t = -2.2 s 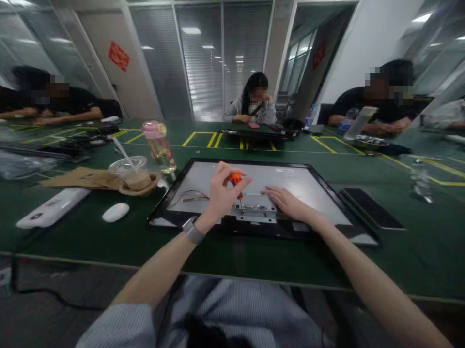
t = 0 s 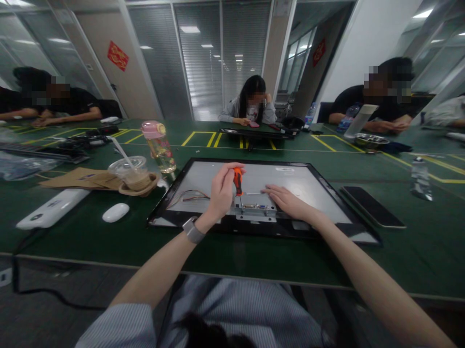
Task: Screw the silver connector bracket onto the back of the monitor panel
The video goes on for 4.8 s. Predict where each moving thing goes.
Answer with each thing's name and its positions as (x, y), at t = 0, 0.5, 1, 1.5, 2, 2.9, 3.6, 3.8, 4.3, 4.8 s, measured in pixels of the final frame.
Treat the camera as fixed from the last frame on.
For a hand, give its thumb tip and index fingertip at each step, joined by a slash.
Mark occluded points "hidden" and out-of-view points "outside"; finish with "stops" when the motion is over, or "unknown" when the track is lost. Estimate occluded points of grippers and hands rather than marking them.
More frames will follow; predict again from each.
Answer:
left hand: (234, 168)/(245, 168) (236, 168)/(245, 169) (238, 168)/(247, 164) (241, 171)/(248, 171) (233, 169)/(248, 168) (245, 175)/(248, 168) (246, 175)/(247, 169) (235, 170)/(247, 162) (238, 172)/(248, 162) (242, 172)/(246, 163)

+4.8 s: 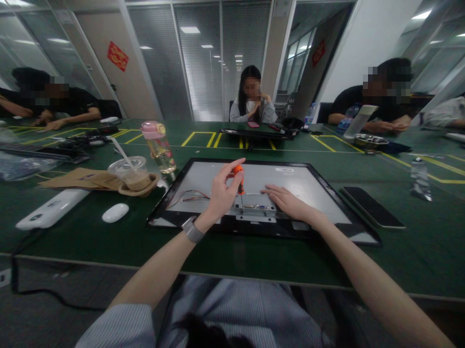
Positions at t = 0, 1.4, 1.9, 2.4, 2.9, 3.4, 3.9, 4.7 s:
left hand: (242, 172)/(246, 163) (234, 172)/(247, 162) (237, 172)/(250, 162) (238, 177)/(250, 165) (239, 177)/(252, 169) (243, 178)/(253, 168) (244, 180)/(254, 166) (253, 184)/(256, 171)

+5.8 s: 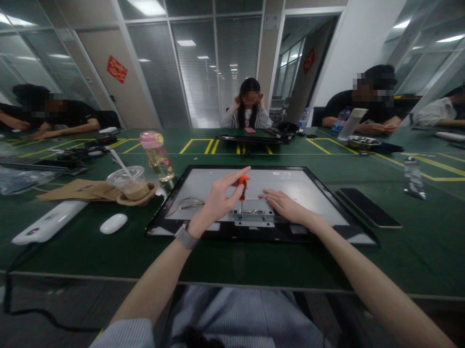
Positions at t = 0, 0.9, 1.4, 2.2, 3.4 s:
orange and black screwdriver: (243, 191) (244, 192) (243, 192) (243, 192) (256, 197)
left hand: (243, 187)/(253, 169) (245, 193)/(253, 174) (243, 194)/(252, 175) (249, 193)/(251, 173) (262, 195)/(256, 178)

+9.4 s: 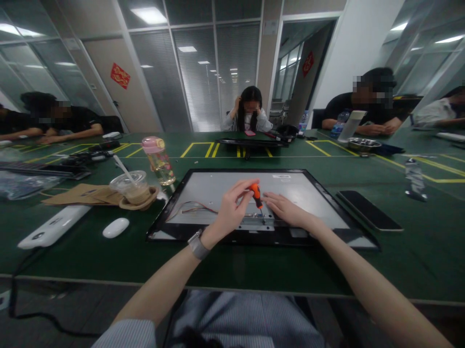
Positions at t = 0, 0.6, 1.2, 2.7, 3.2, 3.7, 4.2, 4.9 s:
left hand: (252, 192)/(261, 181) (256, 192)/(261, 184) (251, 190)/(260, 183) (249, 189)/(255, 182) (248, 189)/(254, 181) (247, 190)/(251, 182) (250, 191)/(253, 183) (250, 192)/(256, 178)

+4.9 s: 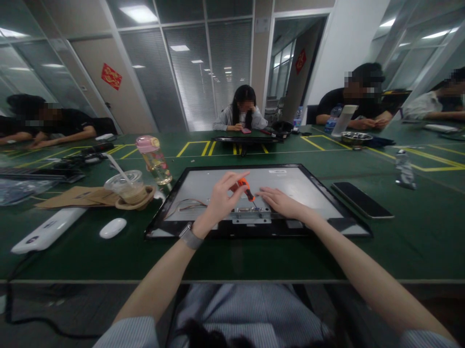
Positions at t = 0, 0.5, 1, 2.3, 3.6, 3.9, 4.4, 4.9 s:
orange and black screwdriver: (249, 194) (249, 196) (247, 196) (244, 199) (239, 195) (237, 190) (220, 185) (219, 194)
left hand: (245, 186)/(251, 173) (249, 191)/(250, 180) (249, 195)/(251, 184) (243, 192)/(245, 192) (247, 184)/(241, 196) (240, 177)/(238, 190) (215, 185)/(218, 187) (219, 199)/(219, 195)

